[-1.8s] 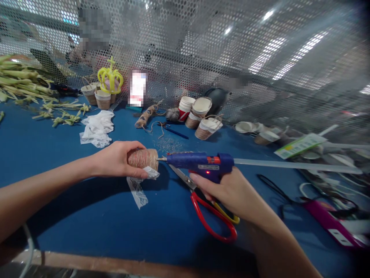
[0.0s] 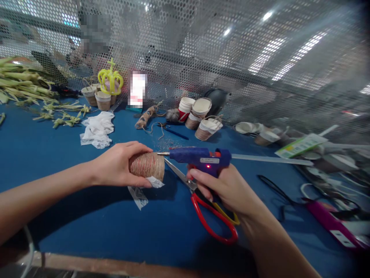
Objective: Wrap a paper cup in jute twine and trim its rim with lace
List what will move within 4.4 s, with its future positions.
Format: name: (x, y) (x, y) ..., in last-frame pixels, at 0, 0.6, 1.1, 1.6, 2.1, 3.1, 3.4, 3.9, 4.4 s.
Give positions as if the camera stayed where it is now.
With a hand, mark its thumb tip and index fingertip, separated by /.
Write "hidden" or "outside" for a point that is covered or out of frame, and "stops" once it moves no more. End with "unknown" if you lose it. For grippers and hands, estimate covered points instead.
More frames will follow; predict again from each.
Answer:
twine-wrapped paper cup: (147, 166) (147, 163) (146, 162) (147, 165) (146, 159) (146, 159) (146, 157) (146, 158) (150, 167)
white lace strip: (139, 192) (139, 191) (138, 190) (139, 192) (137, 189) (138, 188) (139, 184) (138, 188) (142, 196)
blue hot glue gun: (203, 160) (209, 162) (210, 162) (208, 161) (209, 164) (209, 164) (209, 167) (206, 164) (207, 161)
left hand: (151, 185)/(152, 153) (149, 179)/(153, 148) (148, 178)/(152, 148) (149, 182)/(153, 150) (151, 177)/(151, 151) (154, 175)/(150, 154) (155, 169)/(149, 157) (154, 175)/(150, 150) (154, 185)/(154, 153)
right hand: (188, 170)/(193, 178) (191, 173)/(219, 200) (191, 172)/(219, 200) (189, 171)/(214, 196) (189, 175)/(213, 199) (191, 175)/(216, 201) (192, 180)/(217, 204) (190, 176)/(214, 200) (192, 170)/(201, 188)

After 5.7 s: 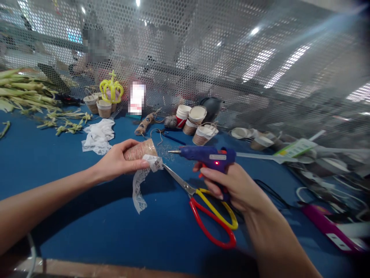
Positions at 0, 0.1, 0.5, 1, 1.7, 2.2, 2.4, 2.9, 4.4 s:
twine-wrapped paper cup: (140, 151) (140, 150) (144, 157) (146, 158) (160, 156) (168, 157) (165, 161) (150, 187) (147, 194)
white lace strip: (139, 178) (140, 177) (144, 182) (145, 185) (161, 184) (162, 174) (157, 169) (154, 171) (151, 174)
blue hot glue gun: (212, 157) (217, 151) (195, 155) (193, 160) stops
left hand: (151, 163)/(145, 151) (151, 161)/(145, 151) (152, 168)/(149, 154) (154, 172)/(151, 156) (154, 174)/(157, 155) (152, 182)/(154, 171) (149, 166)/(147, 169) (145, 159)/(139, 163) (141, 162)/(135, 165)
right hand: (198, 167)/(196, 173) (202, 160)/(206, 169) (193, 157)/(197, 166) (168, 183)/(160, 166) (176, 167)/(174, 166) (179, 167)/(179, 168) (175, 171)/(176, 172) (168, 190)/(167, 188) (165, 195)/(166, 195)

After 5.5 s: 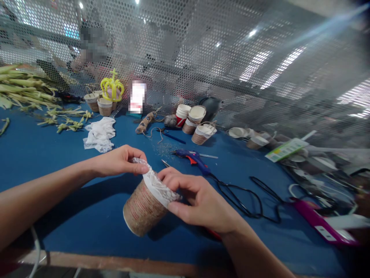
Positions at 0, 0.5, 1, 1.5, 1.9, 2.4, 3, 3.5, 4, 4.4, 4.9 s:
twine-wrapped paper cup: (147, 205) (155, 177) (158, 170) (153, 165) (152, 162) (158, 170) (156, 167) (150, 175) (151, 173) (151, 171) (151, 167)
white lace strip: (155, 184) (168, 165) (167, 165) (162, 157) (160, 154) (166, 165) (169, 162) (161, 168) (157, 168) (163, 181) (161, 181)
left hand: (150, 171)/(143, 173) (148, 146)/(147, 149) (162, 186)/(161, 154) (163, 171)/(158, 164) (164, 171)/(157, 162) (155, 182)/(161, 152) (159, 182)/(156, 149) (156, 157)/(154, 146) (153, 156)/(152, 150) (155, 166)/(153, 149) (158, 174)/(160, 157)
right hand: (168, 205)/(170, 203) (171, 180)/(169, 178) (167, 175)/(166, 175) (169, 176)/(164, 157) (164, 178)/(159, 162) (164, 173)/(162, 170) (165, 173)/(164, 171) (163, 181)/(165, 184) (161, 179)/(165, 183) (162, 178)/(167, 181) (164, 179)/(165, 172)

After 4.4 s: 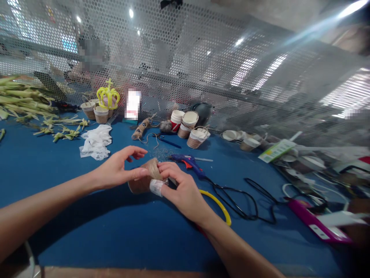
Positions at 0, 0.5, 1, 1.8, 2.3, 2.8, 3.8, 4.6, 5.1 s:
twine-wrapped paper cup: (145, 177) (145, 173) (144, 175) (144, 171) (142, 166) (139, 162) (140, 163) (141, 166) (142, 167)
white lace strip: (157, 186) (154, 186) (151, 192) (150, 185) (145, 183) (140, 180) (142, 180) (143, 183) (145, 184)
blue hot glue gun: (189, 161) (189, 161) (189, 161) (188, 161) (202, 152) (197, 173) (197, 174) (199, 173) (198, 171)
left hand: (149, 171)/(147, 155) (151, 180)/(154, 163) (153, 180)/(153, 168) (149, 184)/(147, 165) (148, 179)/(145, 161) (145, 173)/(142, 158) (146, 174)/(141, 161) (146, 177)/(143, 161) (148, 178)/(145, 163)
right hand: (156, 183)/(160, 186) (157, 184)/(158, 177) (157, 186)/(155, 182) (191, 170)/(197, 168) (189, 162)/(191, 168) (183, 184)/(191, 192) (182, 184)/(196, 197) (183, 184)/(201, 200) (183, 180)/(190, 190)

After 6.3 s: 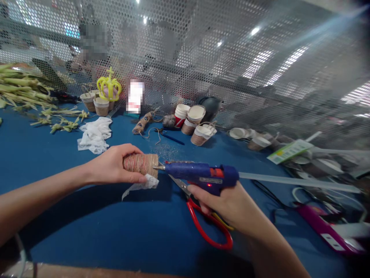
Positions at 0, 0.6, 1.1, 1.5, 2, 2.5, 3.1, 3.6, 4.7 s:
left hand: (146, 177)/(142, 160) (145, 178)/(144, 159) (145, 182)/(145, 156) (144, 184)/(147, 157) (144, 185)/(147, 157) (146, 186)/(148, 158) (147, 179)/(145, 158) stops
right hand: (185, 185)/(204, 203) (187, 181)/(204, 201) (186, 184)/(202, 200) (186, 183)/(206, 200) (189, 180)/(212, 205) (188, 178)/(195, 191) (185, 182)/(189, 189) (186, 187)/(205, 205) (184, 186)/(198, 200)

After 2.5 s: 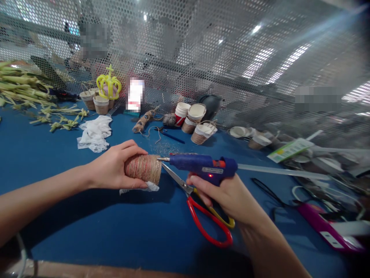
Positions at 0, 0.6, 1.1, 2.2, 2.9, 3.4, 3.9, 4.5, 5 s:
twine-wrapped paper cup: (143, 168) (142, 163) (141, 161) (142, 163) (143, 167) (145, 172) (145, 170) (142, 159) (146, 173)
white lace strip: (147, 188) (144, 185) (144, 183) (145, 185) (147, 189) (151, 191) (151, 190) (146, 181) (153, 194)
left hand: (146, 184)/(148, 157) (147, 177)/(145, 157) (147, 175)/(143, 157) (149, 177)/(145, 163) (148, 182)/(147, 159) (148, 187)/(150, 155) (148, 185)/(151, 153) (148, 172)/(145, 153) (151, 189)/(151, 159)
right hand: (188, 177)/(195, 190) (186, 180)/(189, 187) (186, 186)/(205, 203) (185, 185)/(198, 198) (189, 179)/(192, 188) (189, 175)/(192, 186) (189, 175)/(190, 185) (188, 184)/(193, 192) (190, 174)/(190, 183)

